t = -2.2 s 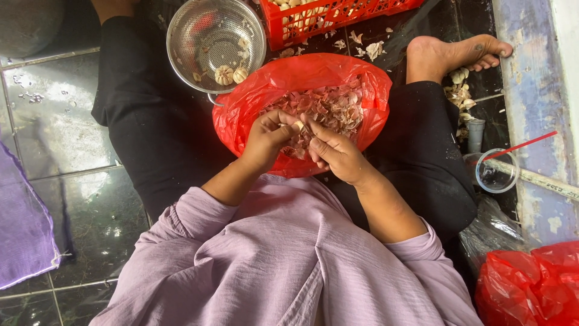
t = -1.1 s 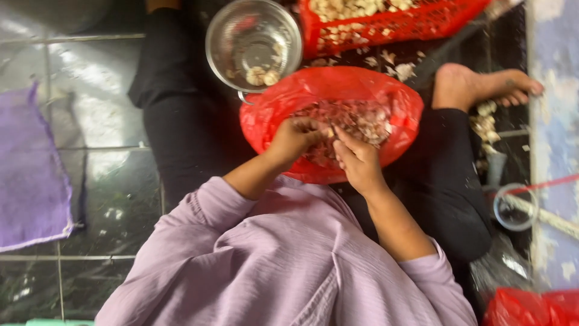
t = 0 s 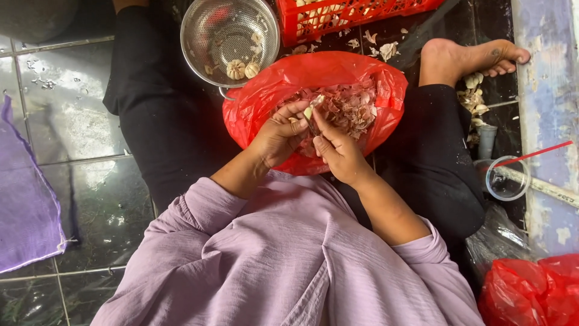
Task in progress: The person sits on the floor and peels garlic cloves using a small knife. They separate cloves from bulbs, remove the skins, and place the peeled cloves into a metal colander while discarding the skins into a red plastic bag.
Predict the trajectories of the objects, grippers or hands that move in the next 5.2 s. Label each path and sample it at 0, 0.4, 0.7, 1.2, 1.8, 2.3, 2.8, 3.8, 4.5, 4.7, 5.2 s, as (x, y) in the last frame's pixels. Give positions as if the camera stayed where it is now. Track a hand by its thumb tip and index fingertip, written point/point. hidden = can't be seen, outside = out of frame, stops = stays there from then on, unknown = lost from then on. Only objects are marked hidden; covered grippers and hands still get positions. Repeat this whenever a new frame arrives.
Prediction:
small knife with dark handle: (316, 129) (315, 128) (313, 128) (329, 121) (326, 148) (326, 147) (341, 140) (322, 122) (319, 123) (327, 132) (331, 123)
garlic clove: hidden hidden hidden hidden hidden hidden hidden (313, 114) (310, 122) (309, 121) (309, 126)
left hand: (310, 121)/(309, 103) (304, 119)/(304, 106) (304, 120)/(304, 109) (305, 122)/(303, 114) (304, 121)/(303, 114) (307, 114)/(305, 109) (304, 15)/(309, 20) (312, 115)/(310, 109) (315, 128)/(311, 119) (308, 123)/(311, 114) (311, 133)/(315, 116)
right hand: (316, 138)/(313, 113) (315, 135)/(311, 111) (312, 136)/(308, 109) (331, 124)/(326, 105) (319, 133)/(312, 119) (322, 128)/(318, 111) (328, 127)/(332, 102) (323, 130)/(318, 109) (315, 121)/(307, 112) (324, 118)/(315, 126) (330, 120)/(325, 107)

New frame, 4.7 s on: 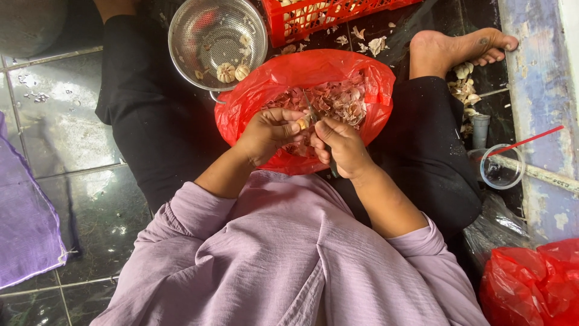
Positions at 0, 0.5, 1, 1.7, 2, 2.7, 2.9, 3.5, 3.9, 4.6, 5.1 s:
small knife with dark handle: (321, 134) (325, 124) (307, 126) (307, 128) (307, 127) (316, 138) (314, 137) (314, 136) (320, 135) (310, 128) (330, 136)
garlic clove: (303, 123) (303, 129) (297, 116) (296, 116) (296, 117) (300, 112) (296, 115) (298, 120) (301, 117) (298, 116) (288, 112)
left hand: (302, 126)/(304, 117) (305, 135)/(309, 118) (302, 124)/(295, 104) (301, 124)/(294, 105) (301, 122)/(295, 107) (302, 120)/(296, 106) (302, 120)/(296, 109) (306, 125)/(298, 112) (300, 122)/(301, 111) (301, 121)/(299, 110) (286, 109)/(290, 98)
right hand: (317, 120)/(309, 128) (324, 121)/(318, 108) (310, 135)/(304, 116) (309, 136)/(304, 115) (312, 131)/(307, 113) (312, 129)/(304, 118) (310, 130)/(305, 113) (313, 130)/(308, 116) (315, 129)/(310, 115) (313, 129)/(309, 114) (325, 121)/(315, 119)

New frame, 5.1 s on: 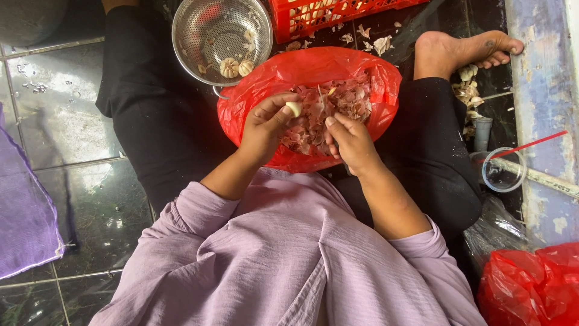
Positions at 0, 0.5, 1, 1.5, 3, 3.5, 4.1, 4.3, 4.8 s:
small knife with dark handle: (334, 134) (339, 126) (335, 124) (334, 118) (329, 122) (347, 118) (318, 122) (310, 127) (303, 126)
garlic bulb: (230, 67) (230, 67) (231, 68) (224, 37) (295, 126) (282, 137) (279, 140) (278, 141) (276, 143)
right hand: (329, 119)/(319, 116) (323, 122)/(332, 95) (322, 120)/(324, 103) (317, 118)/(321, 101) (310, 132)/(310, 116) (325, 124)/(325, 112) (303, 130)/(301, 111) (315, 133)/(306, 107) (304, 133)/(299, 113)

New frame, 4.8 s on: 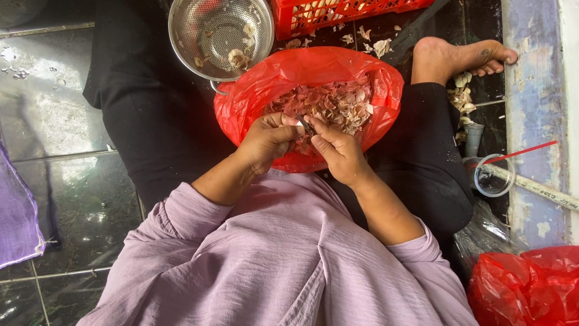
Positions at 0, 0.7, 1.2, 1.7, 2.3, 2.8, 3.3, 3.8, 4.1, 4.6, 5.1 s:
small knife with dark handle: (309, 129) (321, 134) (312, 129) (312, 128) (311, 124) (307, 122) (331, 142) (323, 129) (319, 123) (303, 130) (311, 127)
garlic bulb: (282, 147) (291, 136) (288, 145) (289, 148) (289, 144) (289, 143) (286, 143) (290, 157) (286, 142) (291, 144) (291, 146)
garlic clove: (299, 125) (309, 125) (304, 115) (303, 120) (304, 113) (302, 119) (301, 117) (310, 141) (300, 116) stops
left hand: (306, 131)/(300, 127) (307, 132)/(307, 123) (306, 120)/(311, 115) (306, 123)/(306, 122) (308, 122)/(311, 109) (305, 121)/(304, 115) (300, 121)/(303, 112) (305, 140)/(310, 133) (299, 120)/(306, 107) (300, 118)/(304, 118) (308, 121)/(310, 121)
right hand: (310, 137)/(306, 117) (320, 134)/(315, 121) (318, 138)/(312, 113) (317, 133)/(311, 115) (318, 138)/(313, 112) (316, 133)/(308, 114) (325, 128)/(319, 110) (322, 127)/(316, 110) (323, 130)/(321, 115) (306, 136)/(300, 111) (314, 133)/(309, 122)

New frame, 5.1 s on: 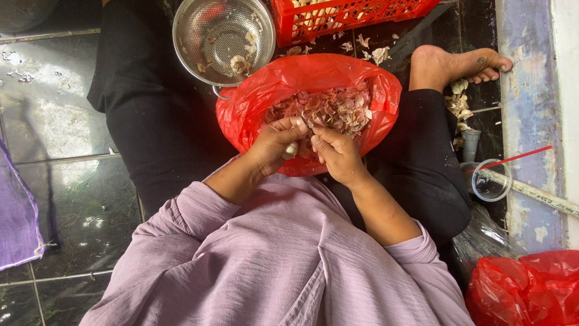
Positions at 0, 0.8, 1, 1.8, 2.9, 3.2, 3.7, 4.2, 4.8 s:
small knife with dark handle: (311, 130) (306, 127) (319, 130) (352, 129) (351, 125) (343, 130) (335, 132) (312, 129) (309, 131)
garlic bulb: (291, 149) (292, 148) (292, 149) (300, 12) (296, 141) (301, 147) (301, 148) (289, 147) (287, 152)
left hand: (308, 124)/(310, 124) (307, 122)/(309, 118) (310, 126)/(311, 120) outside (309, 117)/(312, 111) (324, 133)/(321, 121) (321, 132)/(319, 122) (305, 124)/(306, 121) (303, 132)/(301, 131)
right hand: (314, 137)/(309, 125) (310, 136)/(305, 116) (321, 134)/(314, 119) (350, 112)/(339, 129) (332, 121)/(330, 116) (322, 127)/(326, 121) (318, 129)/(320, 122) (318, 137)/(310, 118) (308, 135)/(303, 122)

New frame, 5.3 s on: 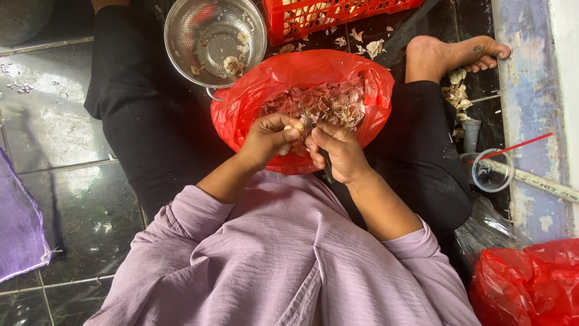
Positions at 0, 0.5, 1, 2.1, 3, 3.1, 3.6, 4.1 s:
small knife with dark handle: (319, 145) (321, 127) (309, 127) (320, 125) (313, 133) (313, 132) (323, 146) (323, 119)
garlic bulb: (284, 149) (280, 146) (285, 145) (284, 152) (280, 142) (281, 144) (280, 148) (288, 35)
garlic clove: (293, 129) (301, 121) (297, 112) (299, 129) (299, 124) (301, 123) (301, 127) outside
left hand: (300, 130)/(300, 123) (300, 124)/(302, 121) (300, 114)/(304, 109) (301, 129)/(303, 129) (296, 122)/(298, 118) (297, 122)/(299, 119) (298, 130)/(302, 124) (286, 3)/(298, 27)
right hand: (313, 128)/(305, 126) (321, 120)/(312, 119) (310, 131)/(306, 117) (319, 124)/(315, 109) (312, 132)/(306, 121) (312, 132)/(307, 121) (316, 132)/(308, 126) (324, 122)/(325, 98)

